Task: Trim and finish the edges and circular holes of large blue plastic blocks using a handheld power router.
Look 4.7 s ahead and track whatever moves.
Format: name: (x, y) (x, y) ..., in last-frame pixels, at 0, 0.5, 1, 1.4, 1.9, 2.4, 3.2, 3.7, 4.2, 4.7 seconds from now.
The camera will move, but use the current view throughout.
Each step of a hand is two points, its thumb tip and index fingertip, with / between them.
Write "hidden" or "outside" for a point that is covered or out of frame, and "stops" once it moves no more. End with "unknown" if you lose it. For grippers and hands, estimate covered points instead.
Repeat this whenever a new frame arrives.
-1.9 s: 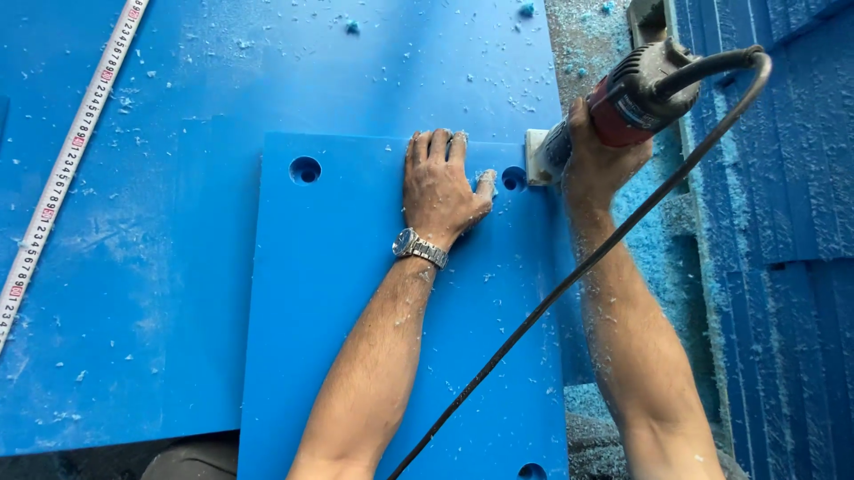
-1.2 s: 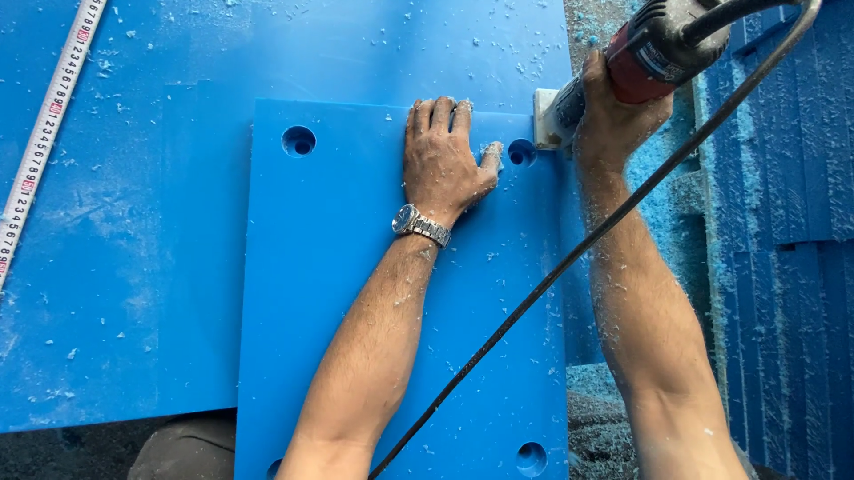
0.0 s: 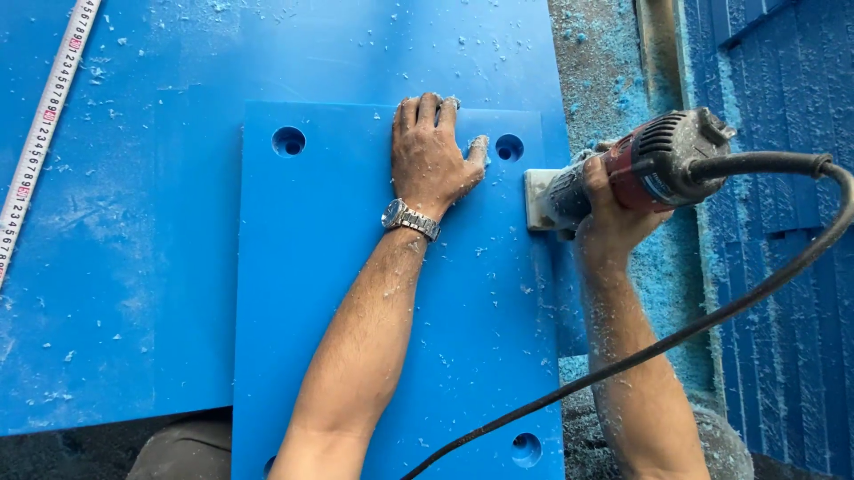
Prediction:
handheld power router: (627, 177) (619, 137) (614, 38) (715, 154) (797, 269) (673, 315) (592, 313) (590, 302) stops
blue plastic block with four holes: (396, 288) (396, 288) (396, 288) (396, 295) (412, 302) (349, 198) (349, 202) (335, 204) stops
left hand: (479, 139)/(450, 101) (479, 140)/(452, 101) (482, 138)/(451, 99) (550, 196)/(517, 158) (577, 287)/(566, 234) (469, 304)/(500, 258) (506, 353)/(492, 273) (513, 346)/(489, 276) stops
right hand: (591, 166)/(652, 147) (576, 129)/(611, 114) (571, 39)/(606, 27) (672, 143)/(755, 117) (762, 255)/outside (636, 302)/(675, 285) (554, 310)/(604, 281) (550, 300)/(596, 270) stops

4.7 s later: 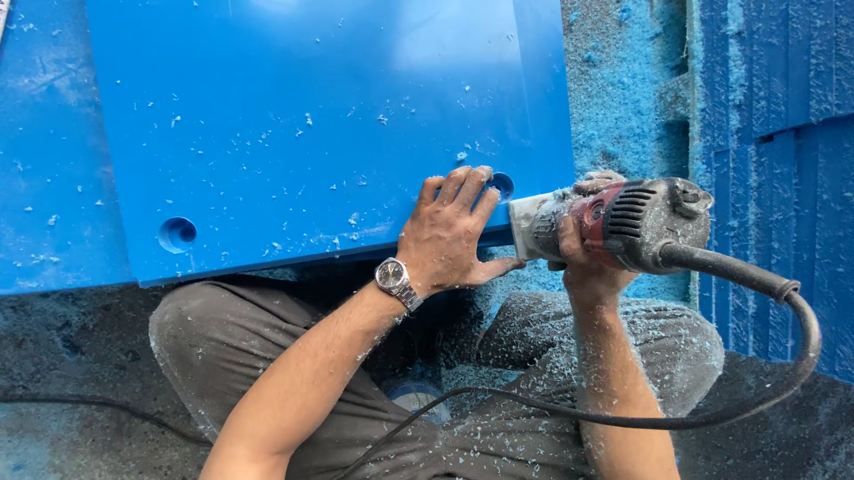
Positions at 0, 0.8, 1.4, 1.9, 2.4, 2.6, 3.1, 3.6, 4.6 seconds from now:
handheld power router: (603, 225) (609, 220) (609, 214) (608, 209) (608, 200) (608, 195) (610, 185) (611, 176) (614, 152)
left hand: (516, 268)/(489, 194) (520, 267)/(488, 195) (503, 256)/(490, 201) (493, 241)/(491, 202) stops
right hand: (561, 222)/(612, 192) (567, 217)/(621, 186) (566, 212)/(623, 187) (566, 205)/(618, 172) (567, 197)/(617, 167) (568, 193)/(621, 165) (569, 182)/(621, 156) (571, 174)/(627, 148) (570, 150)/(642, 127)

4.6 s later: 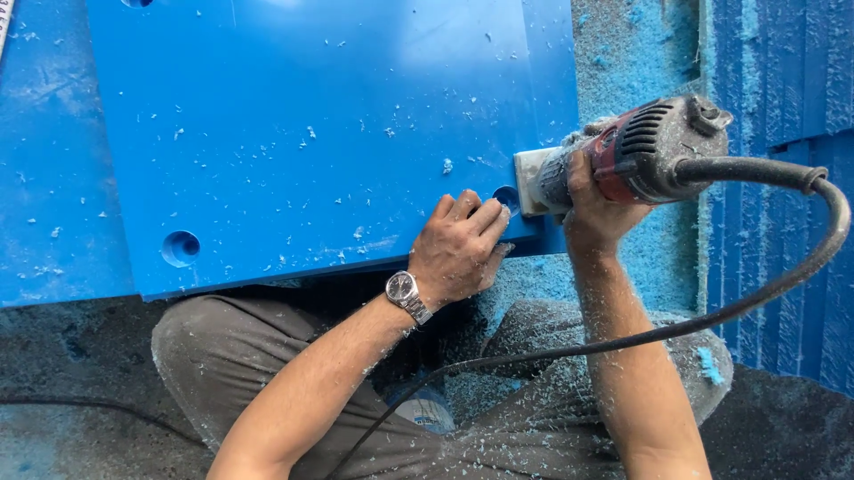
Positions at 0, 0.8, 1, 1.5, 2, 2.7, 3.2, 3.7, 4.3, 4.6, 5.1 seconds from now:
handheld power router: (618, 160) (614, 139) (616, 133) (615, 121) (614, 107) (614, 91) (614, 77) (616, 60) (617, 44) (619, 34) (623, 19)
right hand: (574, 158)/(646, 136) (572, 139)/(650, 119) (572, 134)/(650, 114) (570, 122)/(652, 100) (570, 109)/(642, 87) (570, 97)/(645, 74) (569, 81)/(636, 54) (571, 66)/(621, 44) (573, 52)/(638, 33) (573, 39)/(619, 20) (576, 28)/(629, 7)

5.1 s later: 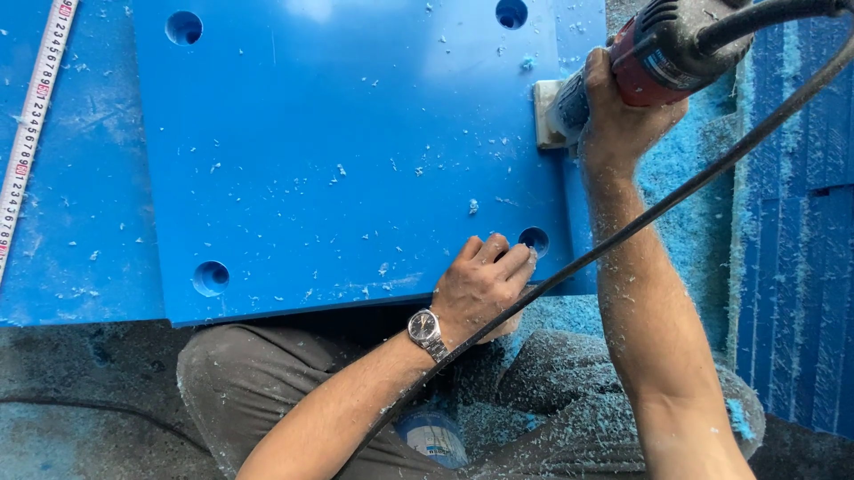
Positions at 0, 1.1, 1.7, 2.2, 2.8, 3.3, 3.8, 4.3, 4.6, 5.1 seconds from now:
handheld power router: (636, 64) (774, 279) (694, 283) (625, 255) (630, 165) (635, 129) (643, 118) (650, 112) (648, 106) (652, 93)
blue plastic block with four holes: (358, 137) (355, 169) (357, 163) (366, 151) (359, 156) stops
left hand: (514, 286)/(526, 258) (558, 170)/(565, 143) (444, 51)/(420, 12) (442, 38)/outside (448, 32)/outside (479, 33)/outside (482, 30)/outside (472, 26)/outside stops
right hand: (591, 71)/(642, 54) (737, 260)/(795, 240) (654, 275)/(715, 254) (585, 251)/(646, 231) (588, 162)/(673, 141) (594, 127)/(666, 105) (600, 117)/(650, 97) (604, 113)/(663, 92) (606, 107)/(658, 86) (608, 96)/(656, 76)

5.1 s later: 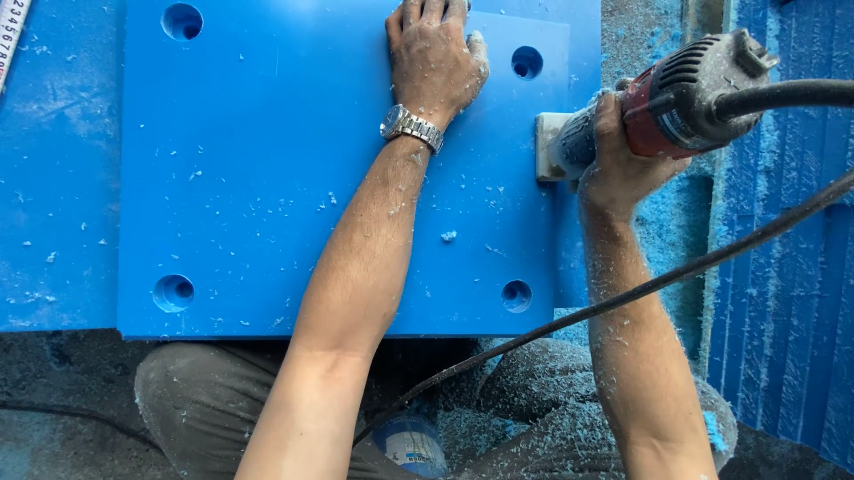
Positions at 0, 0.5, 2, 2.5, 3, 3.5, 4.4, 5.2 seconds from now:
handheld power router: (647, 112) (650, 100) (663, 59) (664, 45) (666, 35) (674, 14) (671, 127) (682, 22)
left hand: (471, 38)/outside (475, 38)/(463, 0) (477, 41)/outside (477, 41)/outside (478, 44)/(465, 1) (480, 42)/outside (483, 50)/(474, 15) (483, 43)/(472, 8)
right hand: (604, 113)/(652, 95) (605, 101)/(647, 83) (616, 63)/(675, 48) (622, 45)/(664, 30) (626, 33)/(662, 21) (628, 12)/(661, 6) (627, 121)/(711, 101) (634, 25)/(678, 15)

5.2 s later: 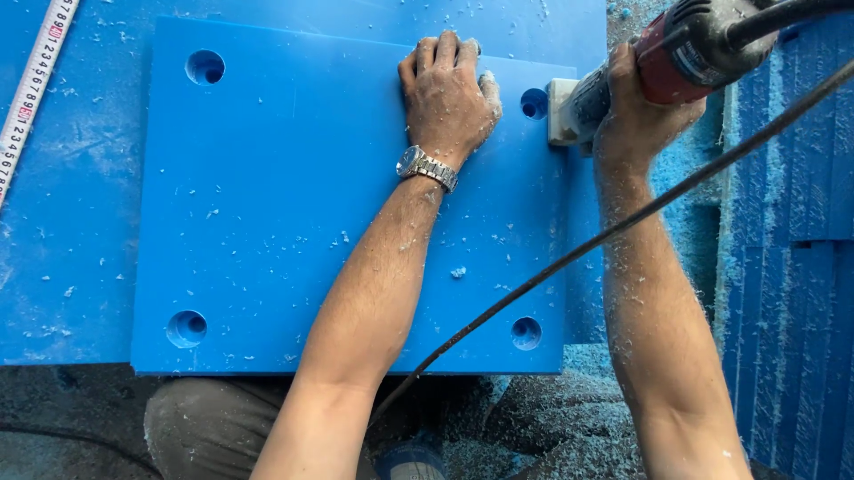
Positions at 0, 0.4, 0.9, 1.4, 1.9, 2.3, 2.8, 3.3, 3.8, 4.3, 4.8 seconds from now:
handheld power router: (660, 60) (665, 52) (667, 43) (667, 36) (669, 27) (671, 19) (669, 18) (670, 12) (671, 123) (673, 101) (672, 28)
left hand: (484, 77)/(473, 47) (485, 77)/(474, 48) (486, 78)/(475, 47) (488, 81)/(476, 50) (489, 84)/(476, 50) (491, 83)/(477, 50) (490, 86)/(477, 52) (491, 93)/(479, 62) (491, 99)/(481, 72) stops
right hand: (619, 62)/(657, 53) (622, 54)/(654, 47) (627, 44)/(656, 39) (626, 35)/(660, 27) (628, 27)/(667, 16) (630, 22)/(670, 12) (631, 19)/(680, 3) (634, 13)/outside (627, 121)/(691, 108) (628, 98)/(667, 85) (629, 28)/(665, 14)

